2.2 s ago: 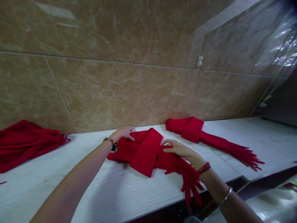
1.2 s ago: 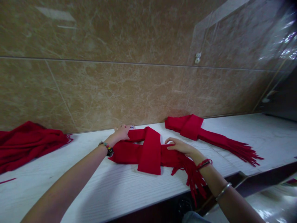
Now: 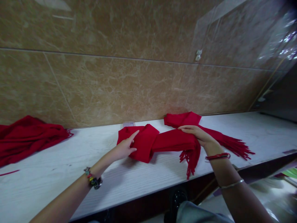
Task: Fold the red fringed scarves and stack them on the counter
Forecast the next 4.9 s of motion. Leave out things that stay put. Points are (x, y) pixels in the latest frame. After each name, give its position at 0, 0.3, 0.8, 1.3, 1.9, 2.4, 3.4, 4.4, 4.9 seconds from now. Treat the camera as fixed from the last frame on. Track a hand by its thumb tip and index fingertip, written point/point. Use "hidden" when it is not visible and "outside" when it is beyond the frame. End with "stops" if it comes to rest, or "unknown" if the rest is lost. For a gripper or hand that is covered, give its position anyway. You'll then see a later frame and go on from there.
red fringed scarf: (146, 144) (144, 147) (144, 146) (139, 141) (139, 139) (140, 137) (140, 139) (141, 144) (141, 144)
left hand: (137, 151)/(139, 132) (131, 138)/(129, 129) (126, 135)/(124, 130) (119, 133)/(116, 129) (124, 139)/(124, 130) (124, 149)/(128, 141) (119, 147)/(127, 139) (137, 132)/(138, 123) (133, 127)/(135, 121)
right hand: (179, 133)/(176, 132) (175, 139)/(172, 137) (148, 127)/(149, 128) (149, 124)/(148, 123) (146, 126)/(145, 120) (139, 152)/(136, 149) (138, 153)/(137, 145) (142, 153)/(140, 142) (141, 153)/(140, 140)

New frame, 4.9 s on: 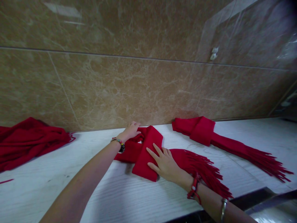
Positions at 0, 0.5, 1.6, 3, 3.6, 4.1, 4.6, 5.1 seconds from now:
left hand: (139, 132)/(140, 125) (124, 133)/(119, 135) (123, 142)/(124, 138) (120, 141)/(124, 135) (125, 148)/(129, 146) (115, 140)/(114, 132) unknown
right hand: (148, 165)/(147, 149) (149, 127)/(149, 128) (150, 130)/(148, 128) (142, 129)/(141, 127) (145, 141)/(140, 137) (148, 138)/(147, 128) (176, 160)/(169, 150) (191, 174)/(186, 178)

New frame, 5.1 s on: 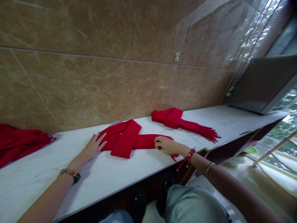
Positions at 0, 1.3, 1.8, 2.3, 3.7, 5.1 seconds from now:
right hand: (161, 148)/(158, 151) (160, 138)/(155, 138) (169, 131)/(165, 132) (177, 134)/(176, 137) (129, 123)/(130, 123) (118, 137)/(114, 134)

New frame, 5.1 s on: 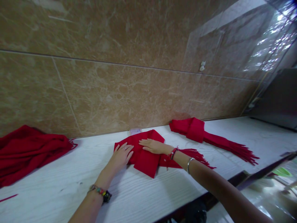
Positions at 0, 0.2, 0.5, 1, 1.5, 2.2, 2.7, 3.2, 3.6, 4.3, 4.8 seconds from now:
red fringed scarf: (148, 157) (148, 158) (148, 157) (154, 156) (197, 137) (198, 126) (195, 129) (196, 128) (200, 126) stops
left hand: (133, 153)/(135, 148) (132, 152)/(134, 150) (127, 147)/(126, 140) (128, 150)/(128, 147) (166, 131)/(161, 127) (176, 120)/(175, 119) (174, 119)/(171, 119) (173, 118)/(170, 116) (193, 130)/(192, 129) (192, 129)/(193, 127) (189, 129)/(191, 127)
right hand: (142, 149)/(137, 145) (146, 148)/(141, 143) (149, 144)/(145, 139) (157, 135)/(157, 136) (207, 119)/(204, 117) unknown

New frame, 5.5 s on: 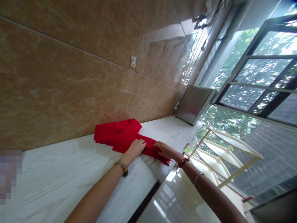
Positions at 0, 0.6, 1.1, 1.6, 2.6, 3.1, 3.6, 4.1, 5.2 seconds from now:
left hand: (143, 146)/(146, 146) (141, 148)/(146, 144) (142, 150)/(145, 144) (142, 150)/(144, 143) (142, 151)/(145, 144) (143, 152)/(145, 144) (143, 153)/(147, 145) (143, 153)/(146, 145) outside
right hand: (160, 151)/(153, 149) (157, 141)/(154, 140) (166, 146)/(164, 146) (177, 150)/(173, 152) (160, 147)/(155, 148) (166, 145)/(163, 149) (156, 147)/(153, 149) (167, 147)/(162, 149) (58, 198)/(46, 201)

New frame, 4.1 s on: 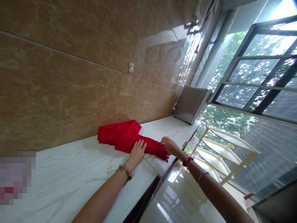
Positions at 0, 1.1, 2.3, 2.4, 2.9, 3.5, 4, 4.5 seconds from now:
left hand: (143, 151)/(146, 144) outside (77, 188)/(82, 168) outside/(55, 195) outside (99, 145)/(103, 134) (95, 149)/(104, 137) (61, 163)/(73, 147)
right hand: (166, 145)/(161, 147) (69, 192)/(58, 195) (87, 157)/(86, 149) (64, 163)/(63, 155) (4, 194)/outside (110, 135)/(112, 132) stops

